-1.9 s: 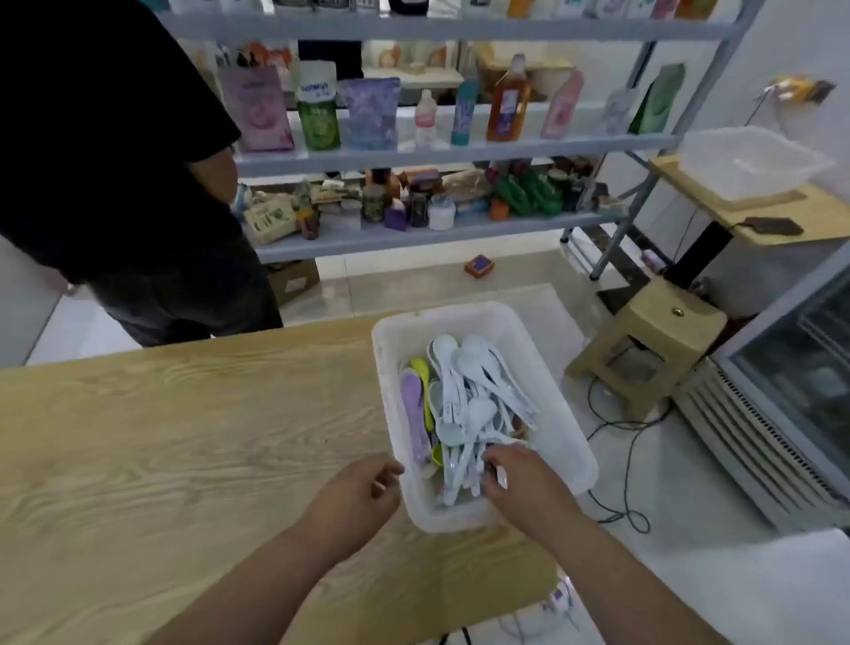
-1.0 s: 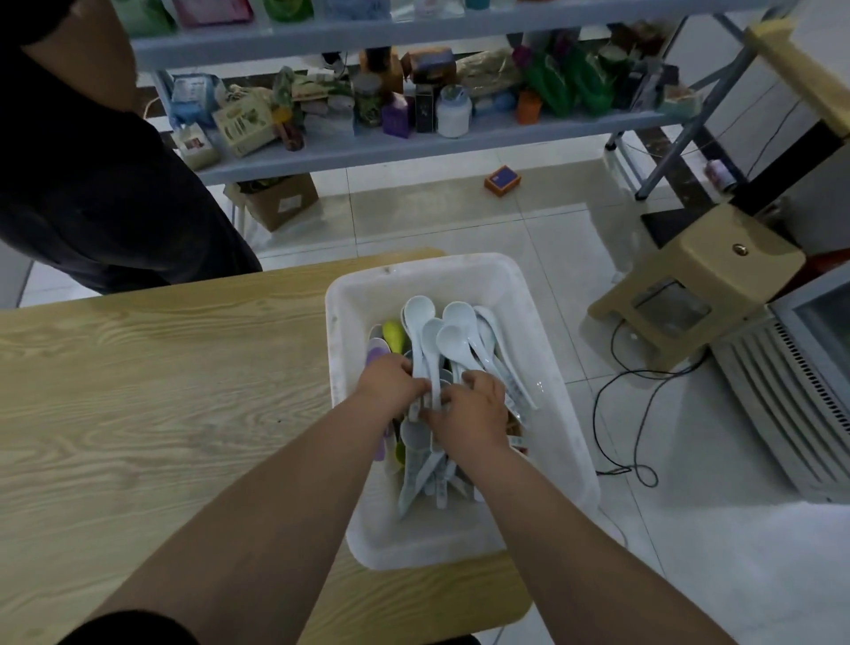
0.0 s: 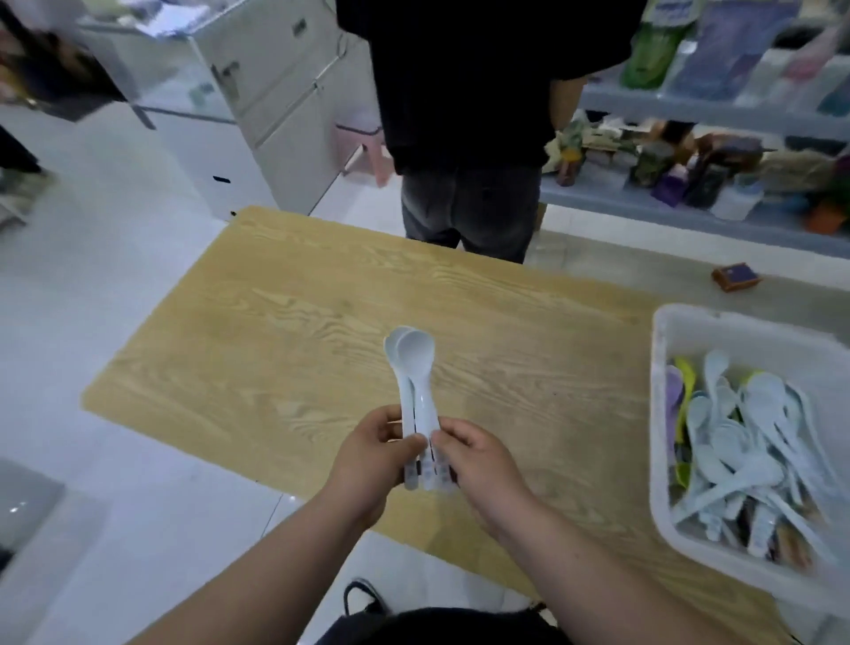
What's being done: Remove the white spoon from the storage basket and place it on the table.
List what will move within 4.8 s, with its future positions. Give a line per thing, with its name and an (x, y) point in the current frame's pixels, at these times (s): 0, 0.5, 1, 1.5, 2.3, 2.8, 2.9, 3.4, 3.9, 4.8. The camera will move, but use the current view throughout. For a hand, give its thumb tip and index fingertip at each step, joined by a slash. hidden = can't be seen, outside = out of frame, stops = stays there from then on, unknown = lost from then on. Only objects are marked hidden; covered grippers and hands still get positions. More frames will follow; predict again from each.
bunch of white spoons: (416, 396) (279, 389) (212, 367) (187, 341) (199, 332) stops
left hand: (418, 440)/(419, 417) (269, 425)/(268, 411) (200, 389)/(204, 381) (168, 357)/(161, 345) (170, 365)/(184, 344) (169, 385)/(191, 366) (175, 395)/(208, 384) (371, 549)/(392, 540) (494, 601)/(517, 600) (725, 499)/(722, 475)
right hand: (433, 432)/(416, 428) (273, 415)/(270, 414) (209, 381)/(209, 381) (185, 351)/(186, 356) (190, 344)/(207, 334) (211, 385)/(230, 373) (229, 411)/(249, 399) outside outside (808, 513)/(813, 506)

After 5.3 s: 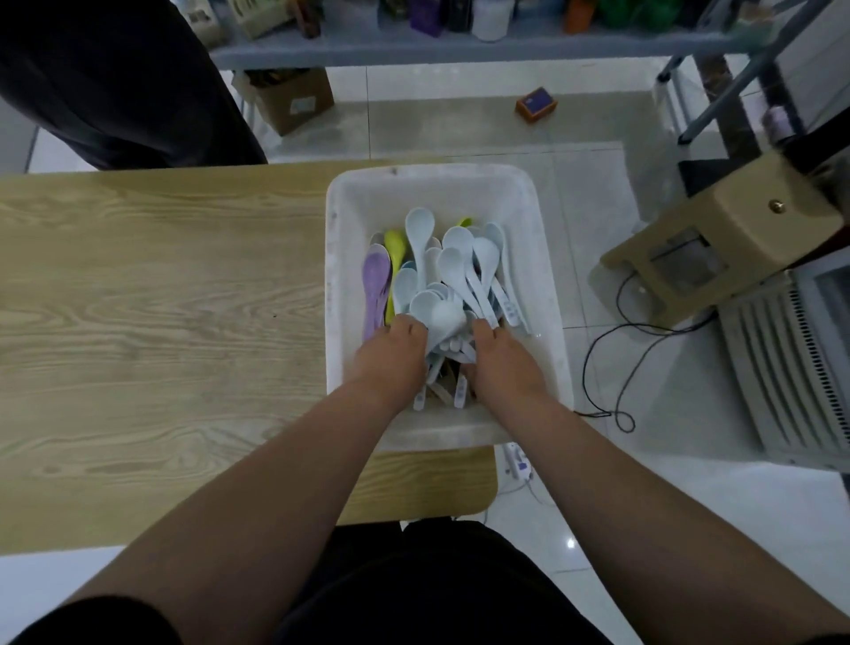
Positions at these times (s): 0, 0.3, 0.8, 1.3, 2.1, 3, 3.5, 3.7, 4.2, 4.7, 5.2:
bunch of white spoons: (436, 326) (428, 326) (383, 373) (246, 462) outside outside outside outside outside outside outside
left hand: (418, 361)/(411, 330) (404, 344)/(397, 348) (373, 383)/(374, 379) (267, 480)/(271, 463) outside outside outside outside outside outside outside
right hand: (466, 361)/(473, 326) (463, 365)/(467, 343) (416, 400)/(430, 391) (269, 502)/(284, 477) outside outside outside outside outside outside outside

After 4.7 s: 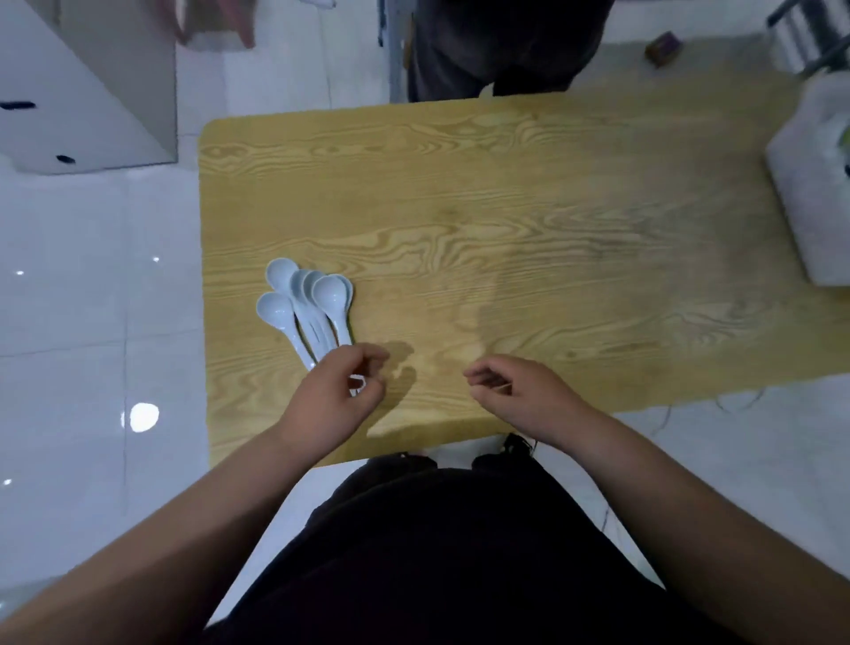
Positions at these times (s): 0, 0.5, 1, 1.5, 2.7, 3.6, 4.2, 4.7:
bunch of white spoons: hidden hidden hidden hidden outside outside outside (788, 412)
left hand: (376, 381)/(387, 363) (676, 420)/(701, 408) outside outside outside outside outside (832, 451)/(823, 447)
right hand: (470, 388)/(461, 375) (750, 542)/(752, 530) outside outside outside outside outside (771, 418)/(747, 395)

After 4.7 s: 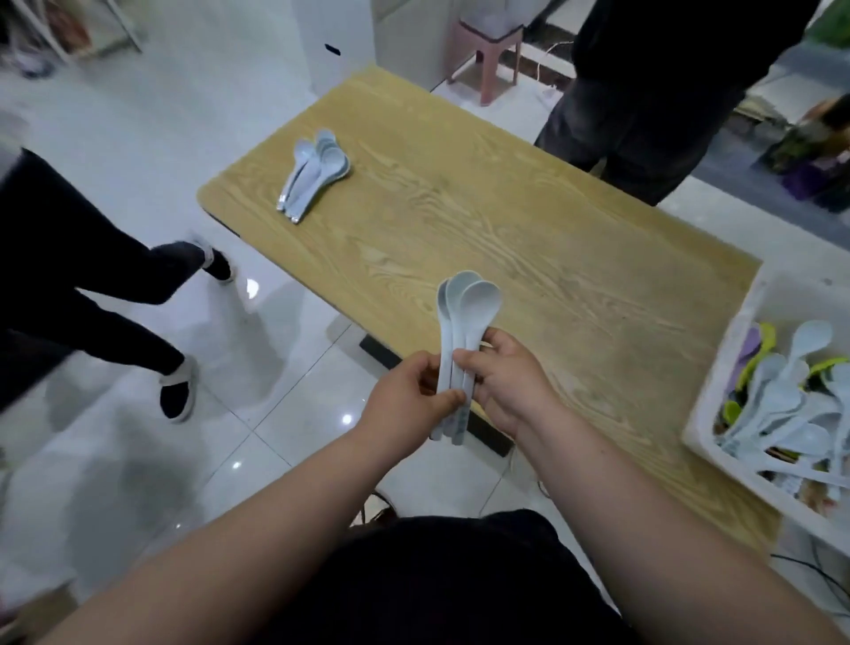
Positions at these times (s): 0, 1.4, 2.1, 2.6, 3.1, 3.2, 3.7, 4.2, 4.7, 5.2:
bunch of white spoons: (461, 346) (347, 187) (341, 184) stops
left hand: (460, 388)/(454, 375) (280, 175)/(288, 162) (281, 188)/(300, 170) (289, 173)/(311, 158) (357, 282)/(380, 282) (382, 324)/(406, 325) (456, 429)/(484, 436) (677, 471)/(705, 479) (742, 499)/(769, 494) (800, 412)/(802, 388)
right hand: (456, 356)/(459, 336) (339, 186)/(351, 184) (330, 189)/(353, 179) (330, 196)/(354, 195) (362, 377)/(379, 366) (369, 424)/(387, 415) (524, 560)/(540, 548) (673, 606)/(688, 592) outside outside

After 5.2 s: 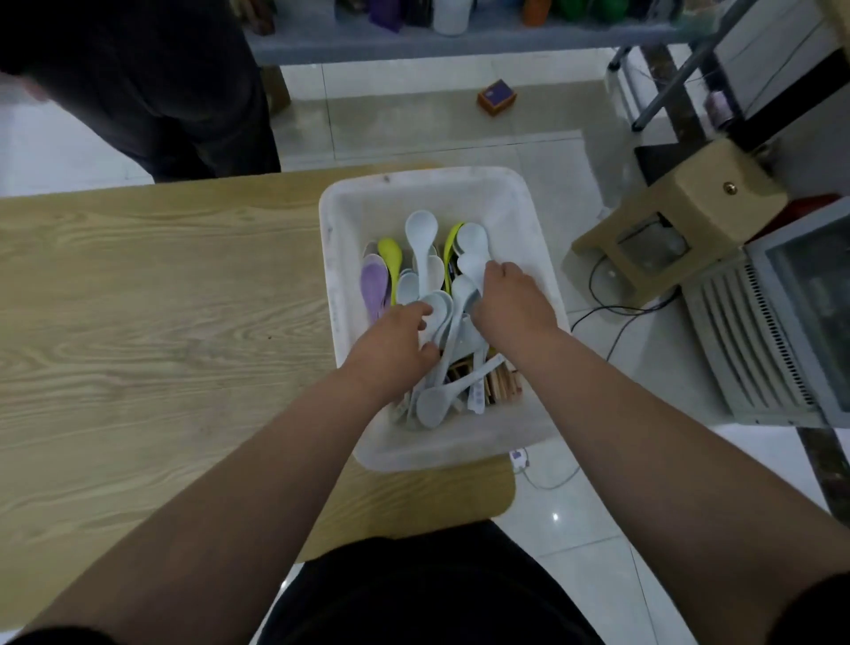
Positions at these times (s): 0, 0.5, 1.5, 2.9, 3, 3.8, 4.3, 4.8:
bunch of white spoons: (474, 270) (474, 270) (462, 268) (302, 530) (271, 573) outside outside outside
left hand: (432, 344)/(428, 308) (427, 266)/(412, 260) (440, 278)/(435, 274) (299, 537)/(315, 523) (263, 585)/(281, 569) outside outside outside
right hand: (486, 302)/(491, 282) (491, 293)/(486, 261) (480, 290)/(488, 278) (313, 560)/(305, 549) (282, 613)/(276, 594) outside outside outside

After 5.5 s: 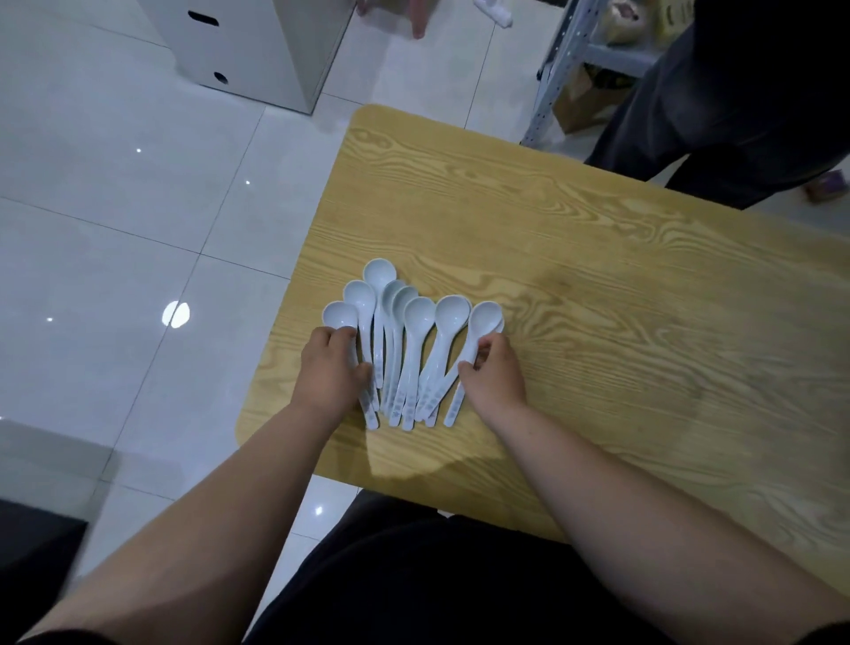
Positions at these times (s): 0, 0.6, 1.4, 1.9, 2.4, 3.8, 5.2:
bunch of white spoons: (471, 352) (470, 376) stops
left hand: (367, 365)/(350, 333) (382, 380)/(378, 335) (781, 625)/(819, 612) outside outside outside outside
right hand: (467, 359)/(476, 348) (474, 395)/(484, 354) outside outside outside outside outside

